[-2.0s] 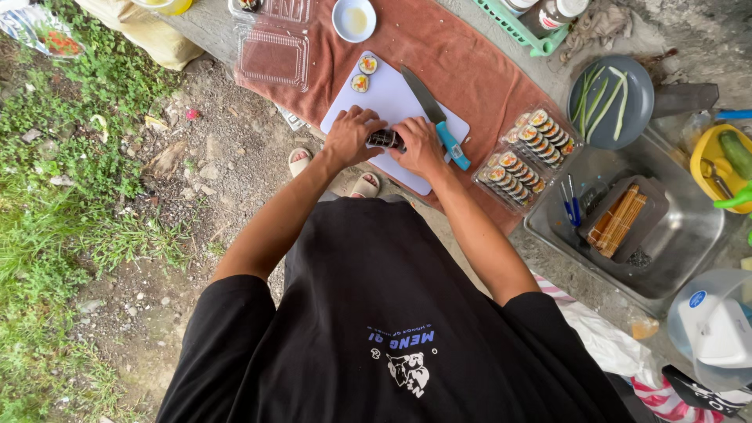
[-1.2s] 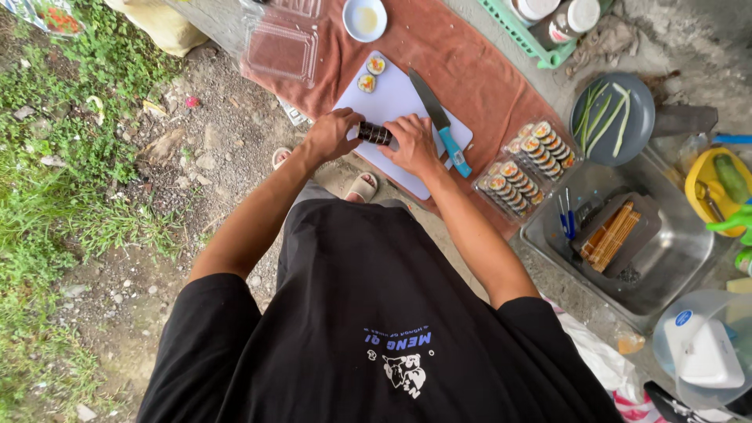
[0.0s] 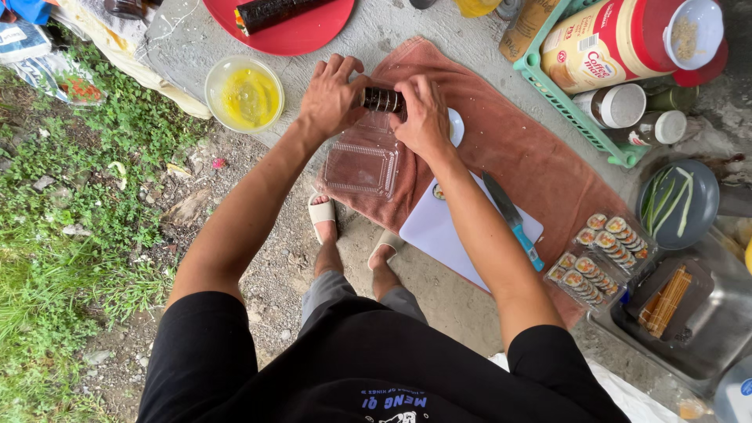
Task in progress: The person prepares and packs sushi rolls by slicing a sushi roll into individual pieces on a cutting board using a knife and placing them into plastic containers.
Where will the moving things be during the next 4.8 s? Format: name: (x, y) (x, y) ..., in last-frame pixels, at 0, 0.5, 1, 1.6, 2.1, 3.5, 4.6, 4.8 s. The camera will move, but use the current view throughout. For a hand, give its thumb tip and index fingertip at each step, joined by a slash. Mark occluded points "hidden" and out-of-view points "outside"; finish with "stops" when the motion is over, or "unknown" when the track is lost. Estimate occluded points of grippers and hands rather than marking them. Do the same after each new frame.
row of sliced sushi pieces: (381, 100) (374, 98) (370, 99) (361, 96) (372, 96) stops
left hand: (360, 113)/(367, 83) (359, 111)/(372, 85) (348, 108)/(353, 81) (350, 112)/(351, 83) (353, 111)/(353, 79) (367, 114)/(365, 79) (370, 113)/(378, 70) (369, 113)/(372, 82)
right hand: (392, 118)/(399, 91) (376, 119)/(382, 85) (373, 114)/(378, 86) (366, 113)/(369, 83) (380, 116)/(384, 85) (372, 110)/(374, 86) (390, 114)/(398, 87) (395, 109)/(398, 87)

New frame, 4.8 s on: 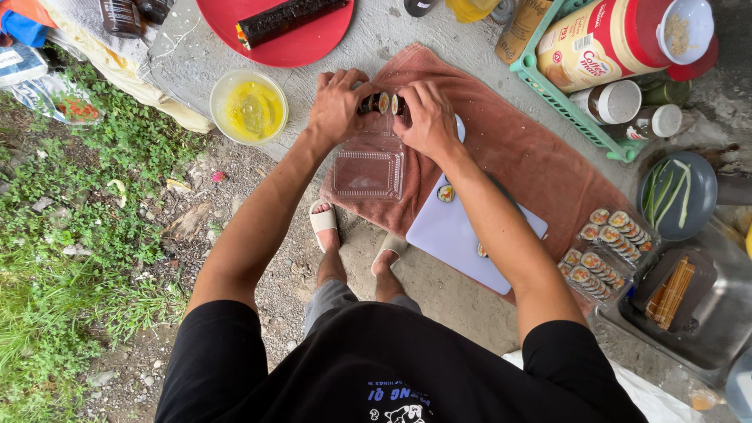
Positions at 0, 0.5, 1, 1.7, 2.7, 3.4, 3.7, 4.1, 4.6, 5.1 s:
row of sliced sushi pieces: (381, 103) (373, 104) (379, 105) (365, 105) (368, 105) (379, 106) (378, 105) (381, 104) (375, 104) (375, 104)
row of sliced sushi pieces: (482, 249) (482, 249) (482, 249) (482, 249) (482, 249) (482, 249) (482, 249) (482, 249) (482, 249) (503, 261)
left hand: (373, 120)/(376, 89) (373, 119)/(376, 87) (374, 119)/(378, 91) (345, 118)/(347, 92) (351, 117)/(355, 94) (368, 120)/(373, 87) (368, 118)/(372, 88) (364, 118)/(374, 89) (417, 165)/(419, 152) (466, 259)/(489, 232)
right hand: (399, 116)/(402, 94) (388, 117)/(390, 92) (397, 118)/(398, 95) (370, 126)/(365, 89) (369, 122)/(370, 92) (387, 127)/(390, 97) (385, 120)/(389, 94) (399, 121)/(406, 90) (493, 218)/(502, 213) (489, 266)/(509, 243)

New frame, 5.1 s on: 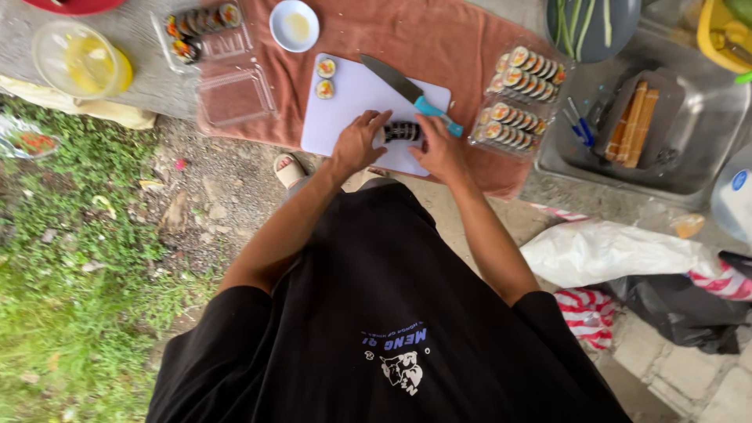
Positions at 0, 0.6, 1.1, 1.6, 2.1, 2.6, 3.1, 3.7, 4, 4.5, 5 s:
row of sliced sushi pieces: (402, 132) (410, 136) (390, 134) (203, 44) (195, 36) (188, 36) (189, 44) (179, 46) (176, 46) (170, 48) (164, 41)
left hand: (383, 152)/(389, 113) (389, 146)/(394, 122) (375, 142)/(381, 122) (213, 64)/(202, 35) (213, 68)/(202, 43) (206, 65)/(196, 44) (207, 78)/(196, 51) (192, 77)/(185, 50) (191, 75)/(182, 51) (187, 77)/(182, 52) (183, 60)/(180, 51)
right hand: (411, 150)/(419, 116) (411, 145)/(412, 124) (396, 145)/(397, 120) (243, 63)/(231, 31) (233, 60)/(226, 33) (221, 56)/(208, 30) (224, 64)/(215, 37) (219, 65)/(212, 39) (221, 64)/(211, 40) (211, 68)/(203, 43) (205, 65)/(203, 44)

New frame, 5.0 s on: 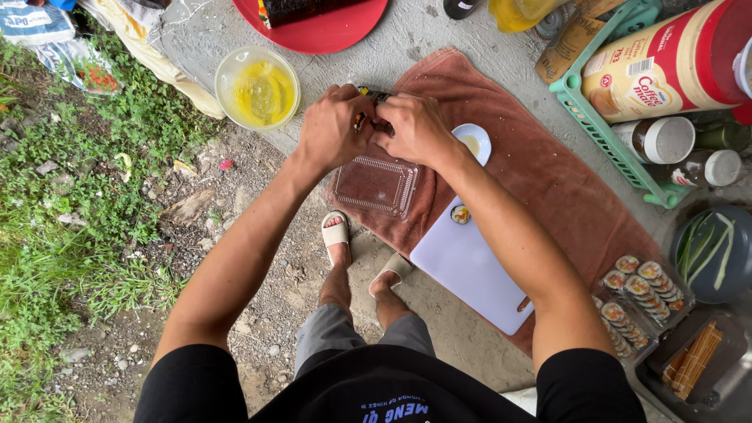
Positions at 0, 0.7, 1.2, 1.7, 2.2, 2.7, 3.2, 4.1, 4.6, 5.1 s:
row of sliced sushi pieces: (372, 123) (383, 127) (380, 129) (378, 130) (373, 129) (384, 132) (380, 131) (395, 133) (403, 133) (405, 135)
left hand: (362, 128)/(365, 120) (375, 130)/(371, 113) (373, 131)/(371, 113) (372, 133)/(369, 116) (374, 135)/(371, 115) (377, 137)/(371, 115) (376, 137)/(373, 119) (379, 139)/(387, 119) (389, 142)/(396, 122) (389, 146)/(404, 123)
right hand: (375, 139)/(387, 123) (390, 144)/(399, 122) (396, 149)/(391, 121) (402, 144)/(396, 129) (398, 136)/(387, 128) (410, 128)/(405, 124) (396, 132)/(389, 128) (418, 147)/(424, 126) (405, 145)/(411, 127) (409, 148)/(419, 126)

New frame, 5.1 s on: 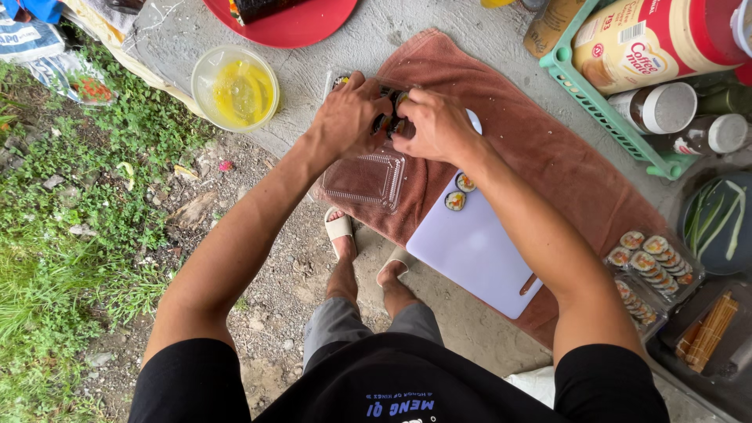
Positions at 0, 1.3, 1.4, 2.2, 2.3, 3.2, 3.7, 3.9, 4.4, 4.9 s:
row of sliced sushi pieces: (391, 125) (391, 127) (391, 125) (379, 136) stops
clear plastic clamshell container: (369, 143) (369, 143) (369, 143) (369, 143) (369, 143) (367, 146) (359, 160) (363, 162) (372, 163) (372, 165)
left hand: (375, 138)/(388, 113) (383, 123)/(382, 115) (386, 124)/(381, 108) (377, 111)/(389, 89) (378, 107)/(385, 82) (329, 188)/(314, 168) (330, 137)/(322, 125) (324, 147)/(320, 131) (323, 174)/(322, 160) (329, 173)/(323, 158)
right hand: (395, 138)/(404, 114) (412, 118)/(402, 115) (404, 125)/(399, 117) (410, 100)/(401, 95) (409, 91)/(401, 82) (400, 175)/(405, 173) (402, 160)/(406, 154) (402, 164)/(406, 155) (408, 188)/(415, 181) (407, 186)/(413, 182)

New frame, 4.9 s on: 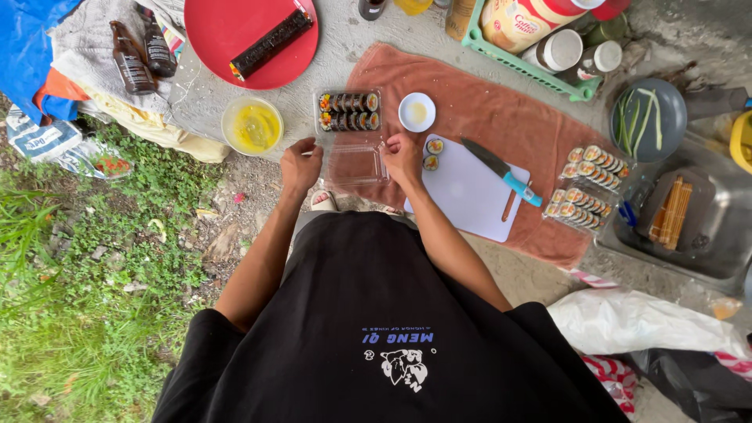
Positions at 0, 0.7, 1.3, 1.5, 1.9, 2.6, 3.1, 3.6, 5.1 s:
clear plastic clamshell container: (351, 137) (353, 132) (356, 128) (355, 128) (355, 133) (355, 135) (348, 137) (346, 142) (347, 116)
left hand: (318, 147)/(312, 139) (323, 161)/(317, 155) (326, 167)/(326, 156) (331, 170)/(327, 157) (332, 167)/(327, 156) (332, 168)/(328, 157) (346, 171)/(339, 174) (339, 182)/(325, 187) (345, 139)/(346, 131)
right hand: (384, 148)/(389, 145) (386, 157)/(389, 159) (355, 171)/(355, 164) (354, 167)/(352, 162) (357, 164)/(350, 160) (361, 165)/(351, 162) (354, 170)/(356, 167) (350, 161)/(355, 156) (347, 136)/(344, 135)

